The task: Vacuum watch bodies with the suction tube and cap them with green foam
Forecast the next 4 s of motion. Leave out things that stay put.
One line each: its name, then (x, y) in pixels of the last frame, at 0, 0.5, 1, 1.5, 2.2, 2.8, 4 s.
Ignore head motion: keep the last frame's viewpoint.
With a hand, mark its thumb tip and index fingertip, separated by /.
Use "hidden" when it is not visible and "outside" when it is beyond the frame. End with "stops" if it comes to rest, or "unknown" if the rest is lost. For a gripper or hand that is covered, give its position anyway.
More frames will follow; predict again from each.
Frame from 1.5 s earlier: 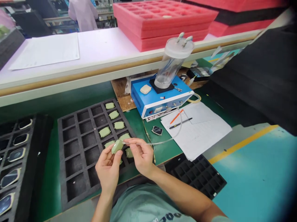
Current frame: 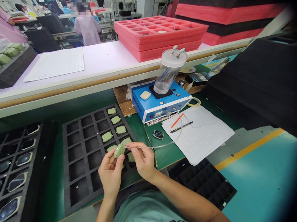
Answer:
clear suction tube with metal tip: (172, 142) (171, 143) (173, 142) (173, 142) (173, 142) (173, 146) (138, 148)
green foam-capped watch body: (120, 150) (120, 151) (120, 149) (120, 150) (120, 150) (105, 126) (96, 143)
left hand: (123, 154)/(117, 149) (124, 155)/(118, 150) (124, 154)/(118, 149) (123, 154)/(118, 149) (124, 154)/(117, 149) (104, 129)/(103, 125) (83, 190)/(78, 181)
right hand: (133, 149)/(129, 146) (134, 149)/(130, 148) (134, 148)/(129, 147) (134, 148)/(129, 147) (133, 148)/(129, 146) (135, 152)/(131, 151) (136, 160)/(140, 146)

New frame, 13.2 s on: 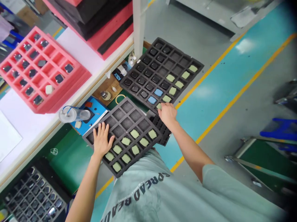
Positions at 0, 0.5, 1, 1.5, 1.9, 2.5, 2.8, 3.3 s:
green foam-capped watch body: (159, 107) (142, 123) stops
green foam-capped watch body: (166, 99) (166, 99) (165, 98) (136, 115) stops
green foam-capped watch body: (172, 91) (172, 91) (172, 91) (172, 91) (172, 88) (126, 121) (126, 124) (126, 124)
green foam-capped watch body: (179, 84) (179, 84) (179, 84) (179, 84) (179, 84) (179, 84) (179, 84) (171, 86)
right hand: (159, 109)/(160, 106) (141, 128)/(143, 124) (165, 100)/(165, 98) (134, 118)/(136, 114) (170, 91)/(173, 90) (128, 124)/(129, 124) (139, 106)/(139, 106) (167, 89)/(167, 88)

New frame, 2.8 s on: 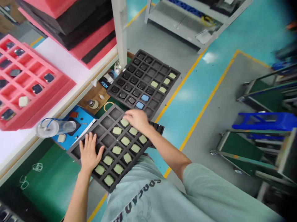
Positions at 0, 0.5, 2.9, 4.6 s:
black foam grid tray: (111, 146) (114, 146) (112, 153) (113, 149)
green foam-capped watch body: (162, 89) (158, 92) (113, 141) (113, 141)
green foam-capped watch body: (167, 81) (167, 81) (161, 88) (89, 161)
left hand: (104, 144)/(97, 133) (101, 145)/(98, 134) (78, 151)/(81, 142) (82, 145)/(82, 140)
right hand: (129, 113)/(130, 112) (155, 95)/(155, 94) (155, 77)/(153, 76) unknown

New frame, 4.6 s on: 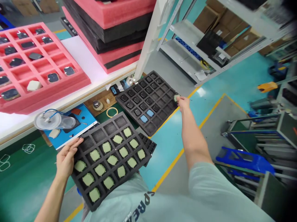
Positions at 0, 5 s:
black foam grid tray: (109, 157) (158, 85)
left hand: (77, 146)/(78, 140) (143, 101)/(132, 92)

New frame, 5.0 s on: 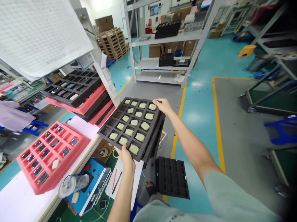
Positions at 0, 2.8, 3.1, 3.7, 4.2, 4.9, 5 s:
black foam grid tray: (131, 125) (140, 108) (140, 109) (136, 110) (137, 117) (140, 123) (141, 124)
stack of black foam trays: (152, 141) (153, 123) (153, 124) (150, 122) (153, 131) (159, 139) (159, 139)
blue foam-capped watch body: hidden hidden hidden hidden (169, 139) (170, 128) (172, 131)
left hand: (125, 142)/(118, 138) (136, 142)/(146, 136) (137, 140)/(145, 135) (131, 140)/(141, 135) (133, 144)/(140, 141) (148, 165)/(139, 154) (147, 161)/(141, 153)
right hand: (154, 101)/(153, 103) (150, 134)/(150, 134) (149, 139)/(152, 136) (144, 142)/(145, 142) (166, 140)/(166, 140) (169, 130)/(169, 132) (171, 132)/(170, 132)

